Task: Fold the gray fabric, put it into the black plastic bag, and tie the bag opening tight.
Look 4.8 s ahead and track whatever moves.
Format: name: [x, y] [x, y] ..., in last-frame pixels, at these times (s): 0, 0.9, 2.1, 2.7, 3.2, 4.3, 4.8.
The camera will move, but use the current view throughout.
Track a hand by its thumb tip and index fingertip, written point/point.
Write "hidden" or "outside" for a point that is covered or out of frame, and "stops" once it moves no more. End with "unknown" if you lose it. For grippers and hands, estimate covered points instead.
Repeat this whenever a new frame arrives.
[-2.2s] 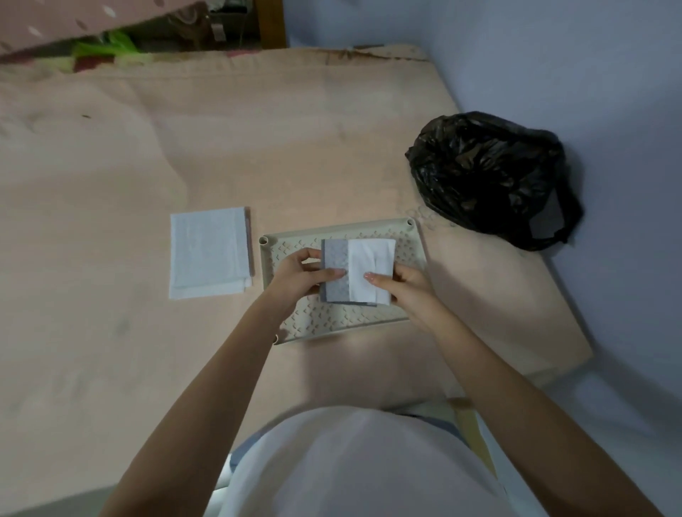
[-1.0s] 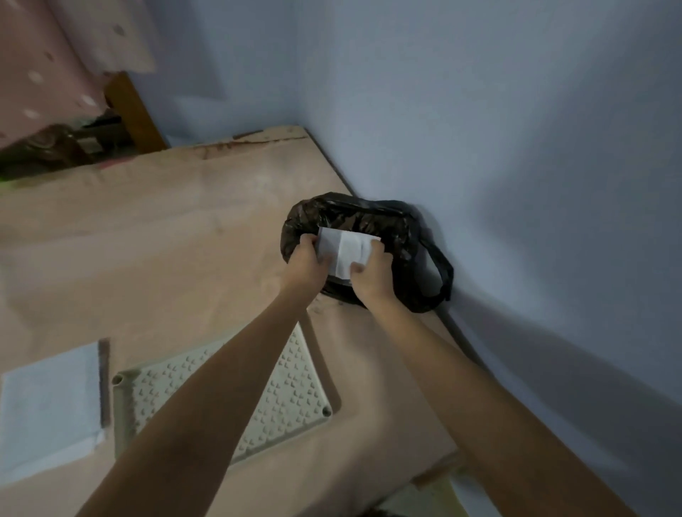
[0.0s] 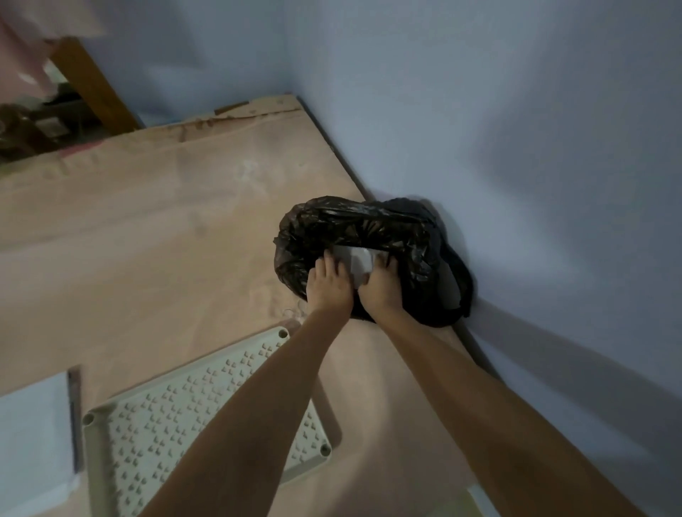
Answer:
black plastic bag: [365, 254] [365, 254] [368, 256] [382, 250] [380, 270] [379, 305] [380, 315]
left hand: [347, 272]/[336, 254] [350, 293]/[350, 257] [274, 242]/[266, 245] [250, 190]/[249, 181] [260, 123]/[264, 123] [397, 242]/[372, 209] [388, 228]/[409, 232]
right hand: [365, 275]/[378, 255] [340, 283]/[357, 257] [477, 290]/[477, 302] [540, 217]/[539, 222] [539, 170]/[534, 178] [383, 254]/[370, 219] [399, 241]/[378, 257]

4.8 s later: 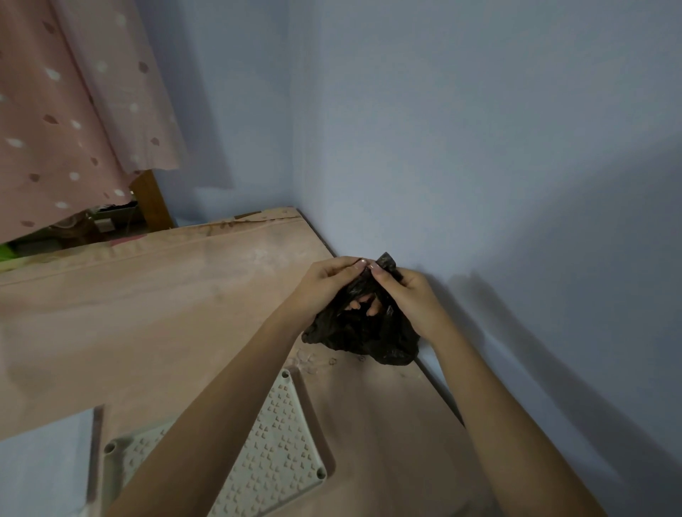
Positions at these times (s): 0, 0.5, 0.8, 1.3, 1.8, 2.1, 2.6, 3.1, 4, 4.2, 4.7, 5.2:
black plastic bag: [362, 322] [365, 313] [373, 318] [371, 319] [375, 317] [364, 308] [353, 305] [362, 304] [348, 318] [348, 320] [349, 313] [344, 323]
left hand: [364, 262]/[376, 267] [345, 249]/[361, 252] [372, 272]/[384, 274] [376, 295]/[359, 280] [371, 282]/[377, 276] [342, 275]/[338, 269] [316, 276]/[311, 275] [338, 291]/[346, 297] [285, 309]/[281, 315] [287, 314]/[279, 321] [345, 313]/[344, 292] [340, 327]/[342, 308]
right hand: [370, 265]/[359, 278] [379, 255]/[370, 271] [382, 256]/[372, 271] [370, 264]/[364, 275] [382, 271]/[380, 278] [401, 271]/[390, 275] [409, 289]/[402, 294] [387, 298]/[377, 299] [415, 334]/[411, 339] [418, 348]/[404, 360] [354, 313]/[360, 295] [353, 326]/[356, 312]

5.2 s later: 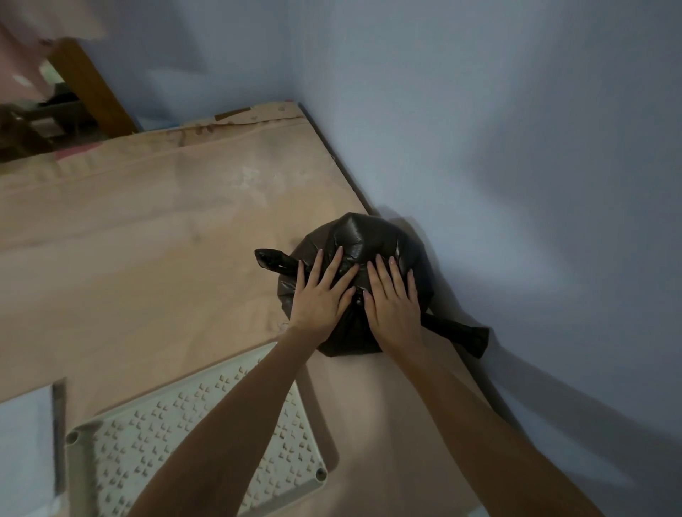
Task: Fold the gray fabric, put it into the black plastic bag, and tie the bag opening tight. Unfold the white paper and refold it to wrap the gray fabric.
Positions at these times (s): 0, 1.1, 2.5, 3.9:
black plastic bag: [356, 281] [350, 248] [349, 229] [349, 229]
left hand: [350, 288]/[354, 262] [348, 294]/[349, 261] [229, 339]/[220, 325] outside
right hand: [368, 290]/[373, 267] [368, 291]/[367, 265] [264, 338]/[279, 317] outside/[17, 505]

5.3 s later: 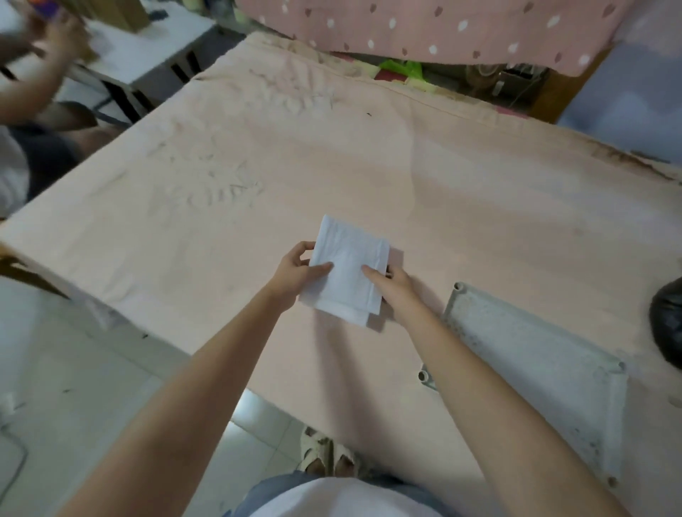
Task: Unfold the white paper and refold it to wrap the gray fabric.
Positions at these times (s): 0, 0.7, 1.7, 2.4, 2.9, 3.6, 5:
white paper pad with gray center: [346, 270] [214, 315] [232, 319] [239, 318] [239, 317] [221, 304] [264, 277]
left hand: [332, 267]/[326, 252] [182, 320]/[179, 309] [213, 307]/[217, 298] [218, 309]/[216, 301] [201, 348]/[227, 312] [215, 269]/[218, 270] [255, 261]/[282, 228]
right hand: [362, 268]/[370, 270] [238, 308]/[240, 305] [255, 327]/[262, 326] [266, 335]/[276, 333] [235, 360]/[259, 321] [264, 305]/[266, 298] [285, 275]/[304, 237]

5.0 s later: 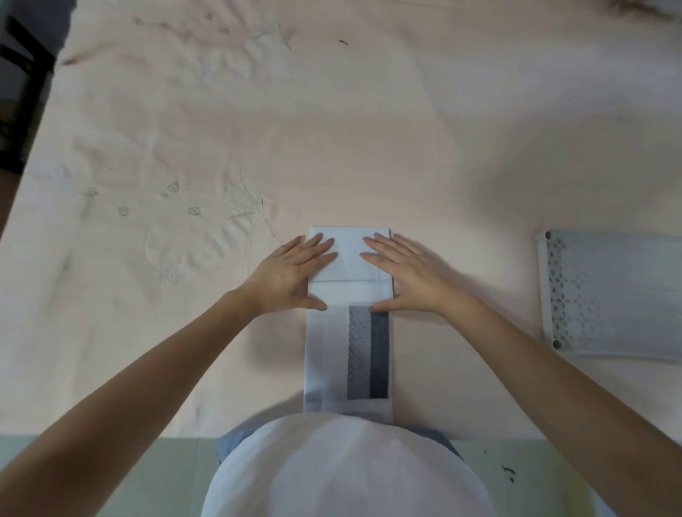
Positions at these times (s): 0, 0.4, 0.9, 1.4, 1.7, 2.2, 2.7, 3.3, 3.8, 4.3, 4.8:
white paper pad with gray center: [348, 318] [349, 316] [350, 283] [348, 279] [348, 282] [349, 296] [351, 299] [347, 305] [289, 300] [254, 293] [262, 292]
left hand: [326, 304]/[333, 249] [321, 262]/[331, 248] [324, 180]/[314, 190] [324, 179]/[305, 177] [325, 195]/[313, 189] [342, 233]/[330, 235] [352, 230]/[351, 231] [306, 211]/[307, 219] [203, 211]/[200, 215] [150, 217]/[146, 219] [157, 229]/[156, 225]
right hand: [370, 305]/[363, 248] [371, 295]/[365, 250] [370, 205]/[380, 192] [372, 197]/[393, 193] [362, 212]/[380, 218] [318, 293]/[351, 275] [349, 322]/[359, 324] [311, 343]/[321, 346] [201, 345]/[211, 340] [134, 332]/[145, 330] [140, 345]/[158, 335]

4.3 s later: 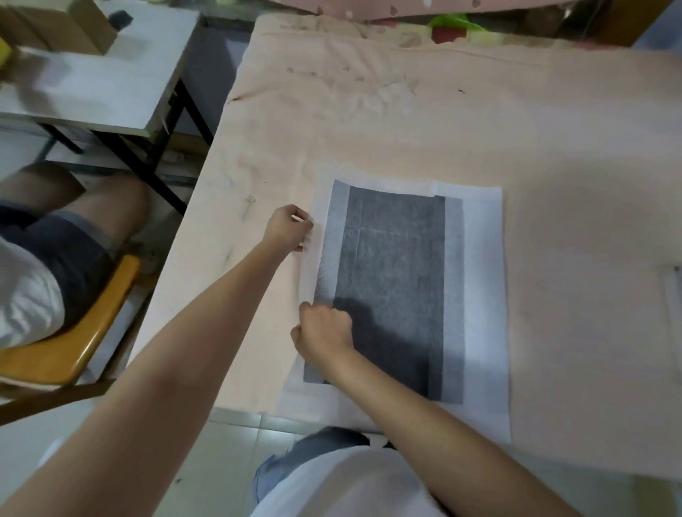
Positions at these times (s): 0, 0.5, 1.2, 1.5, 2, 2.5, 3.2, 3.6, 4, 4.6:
white paper pad with gray center: [394, 296] [392, 298] [387, 295] [388, 292] [392, 295] [415, 298] [454, 302] [450, 300] [447, 298] [454, 306]
left hand: [306, 223]/[307, 224] [303, 234]/[303, 231] [437, 251]/[427, 249] [485, 270]/[458, 254] [492, 276]/[470, 255] [509, 244]/[494, 237] [634, 278]/[615, 267] [634, 280]/[621, 273] [627, 284]/[614, 274] [498, 321]/[510, 302]
right hand: [301, 317]/[306, 317] [295, 331]/[306, 325] [460, 330]/[485, 317] [465, 337]/[500, 321] [470, 332]/[491, 341] [523, 334]/[549, 344] [650, 376]/[662, 387] [666, 371]/[666, 378] [658, 383]/[662, 390] [591, 366]/[591, 347]

